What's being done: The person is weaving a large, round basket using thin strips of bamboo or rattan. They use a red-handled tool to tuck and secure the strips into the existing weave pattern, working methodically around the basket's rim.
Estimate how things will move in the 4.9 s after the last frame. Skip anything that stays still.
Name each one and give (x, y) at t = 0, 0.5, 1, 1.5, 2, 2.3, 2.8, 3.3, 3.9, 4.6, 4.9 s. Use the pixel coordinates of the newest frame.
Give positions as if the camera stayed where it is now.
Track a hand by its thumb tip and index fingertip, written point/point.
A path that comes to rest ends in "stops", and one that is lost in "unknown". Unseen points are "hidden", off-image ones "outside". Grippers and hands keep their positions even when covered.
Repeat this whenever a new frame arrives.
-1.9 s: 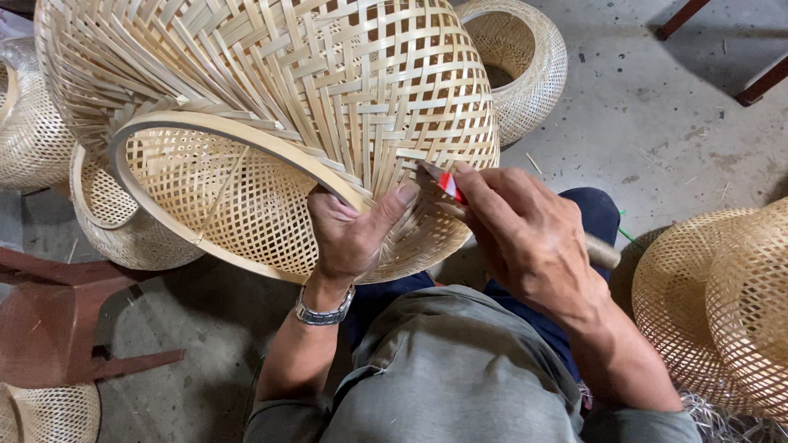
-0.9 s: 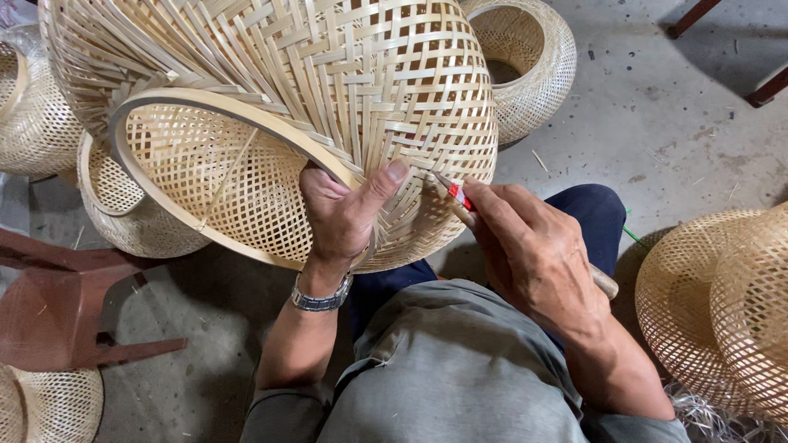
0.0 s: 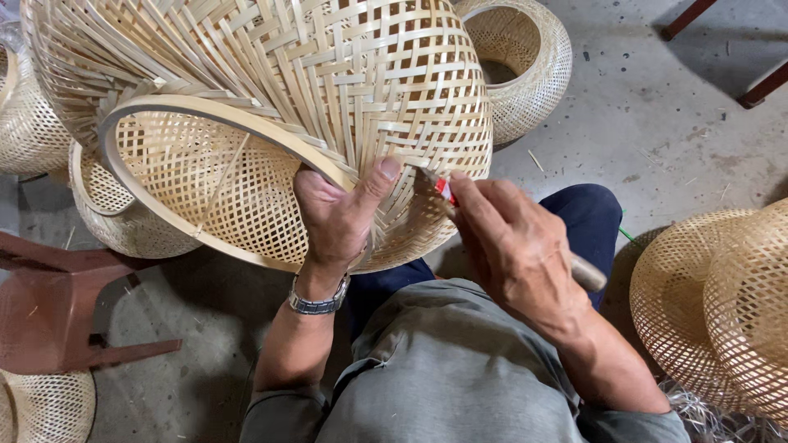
knife with red-taped blade: (445, 190) (463, 200) (475, 191) (484, 195) (452, 192) (456, 197) (479, 201) (478, 203) (475, 200) (487, 189) (464, 189)
left hand: (392, 165)/(392, 148) (396, 163)/(394, 144) (411, 164)/(404, 166) (384, 165)/(380, 171) (380, 159)/(389, 157) (379, 160)/(386, 152) (383, 165)/(394, 148) (381, 166)/(386, 137) (380, 169)/(382, 134) (365, 183)/(371, 156) (388, 190)/(398, 189)
right hand: (458, 216)/(457, 176) (476, 226)/(473, 191) (485, 219)/(484, 182) (492, 215)/(487, 183) (464, 214)/(462, 181) (463, 221)/(464, 184) (438, 205)/(443, 165) (432, 204)/(441, 169) (426, 206)/(434, 169) (475, 195)/(479, 173) (468, 200)/(480, 184)

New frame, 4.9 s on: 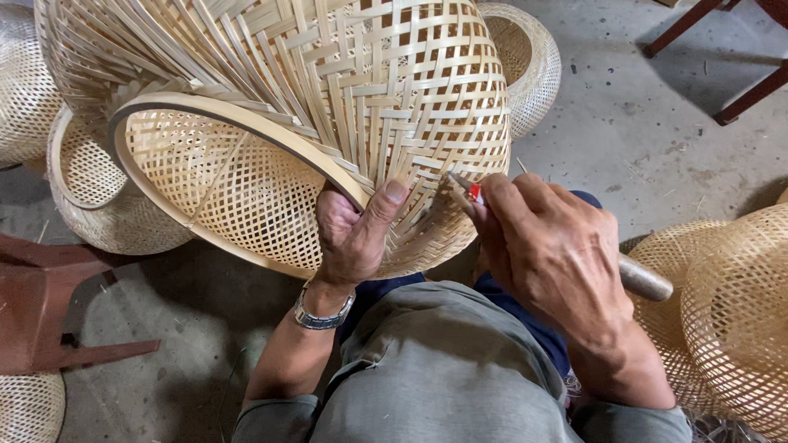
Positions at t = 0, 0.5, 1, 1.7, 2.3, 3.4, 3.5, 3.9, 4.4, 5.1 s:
large woven bamboo basket: (280, 111) (281, 114) (280, 113) (284, 101) (319, 101) (279, 90) (282, 88) (288, 81) (288, 69) (273, 56)
knife with red-taped blade: (474, 193) (501, 208) (497, 203) (551, 161) (521, 179) (496, 191) (498, 193) (501, 200) (475, 192) (453, 187)
left hand: (399, 192)/(405, 191) (404, 199)/(413, 203) (404, 198)/(415, 184) (369, 191)/(379, 176) (358, 81)/(341, 34) (390, 146)/(371, 99) (397, 149)/(381, 115) (331, 137)/(328, 99) (351, 65)/(342, 48) (364, 88)/(376, 75)
right hand: (477, 204)/(489, 189) (446, 202)/(452, 166) (444, 199)/(451, 170) (495, 175)/(545, 97) (467, 193)/(504, 120) (454, 189)/(471, 138) (456, 192)/(472, 144) (463, 203)/(487, 151) (437, 188)/(463, 136) (419, 194)/(442, 142)

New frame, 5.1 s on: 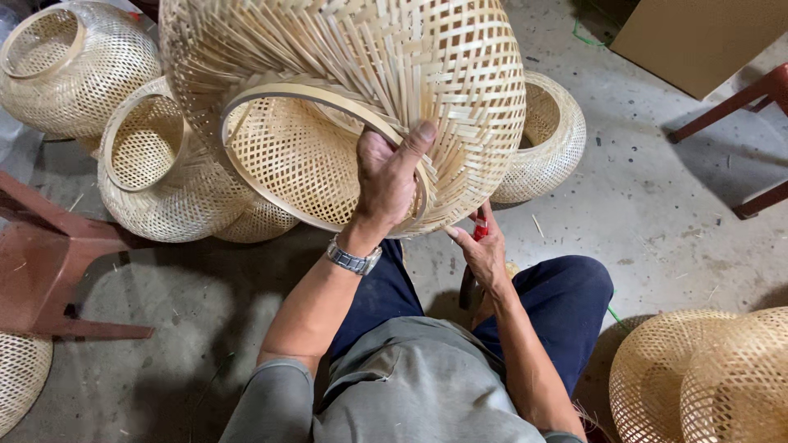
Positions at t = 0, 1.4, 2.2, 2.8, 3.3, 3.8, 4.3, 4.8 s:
large woven bamboo basket: (342, 89) (336, 116) (346, 126) (344, 119) stops
knife with red-taped blade: (480, 229) (520, 206) (525, 197) (498, 204) (491, 196) (492, 198) (484, 197) (483, 195)
left hand: (427, 131)/(436, 120) (416, 166)/(427, 190) (413, 172)/(400, 138) (451, 174)/(444, 156) (452, 177)/(444, 152) (455, 181)/(449, 158) (454, 178)/(437, 150) (456, 179)/(445, 156)
right hand: (447, 230)/(476, 185) (491, 205)/(519, 167) (525, 208)/(523, 179) (491, 221)/(510, 187) (486, 219)/(505, 181) (491, 220)/(509, 183) (478, 219)/(503, 179) (477, 221)/(503, 178)

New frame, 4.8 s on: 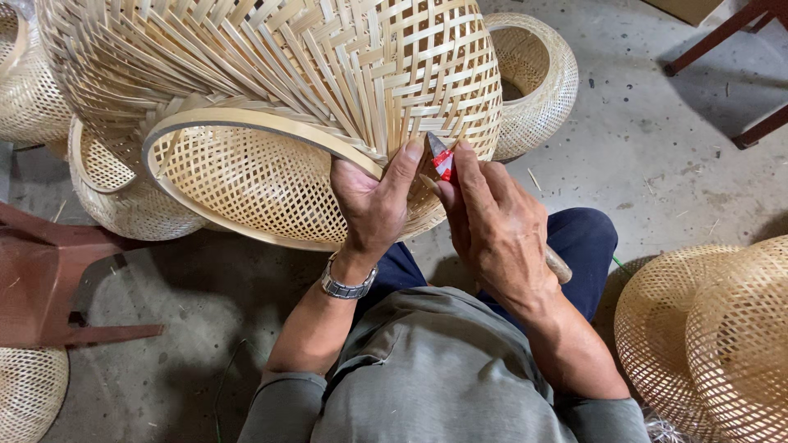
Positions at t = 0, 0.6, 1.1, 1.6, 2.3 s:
knife with red-taped blade: (443, 162) (454, 156) (452, 160) (452, 167) (473, 156)
left hand: (413, 147)/(399, 123) (416, 152)/(404, 132) (415, 153)/(412, 138) (408, 146)/(398, 112) (394, 142)/(372, 99)
right hand: (441, 190)/(462, 141) (455, 182)/(470, 142) (443, 178)/(474, 146) (445, 191)/(471, 157) (463, 183)/(489, 142)

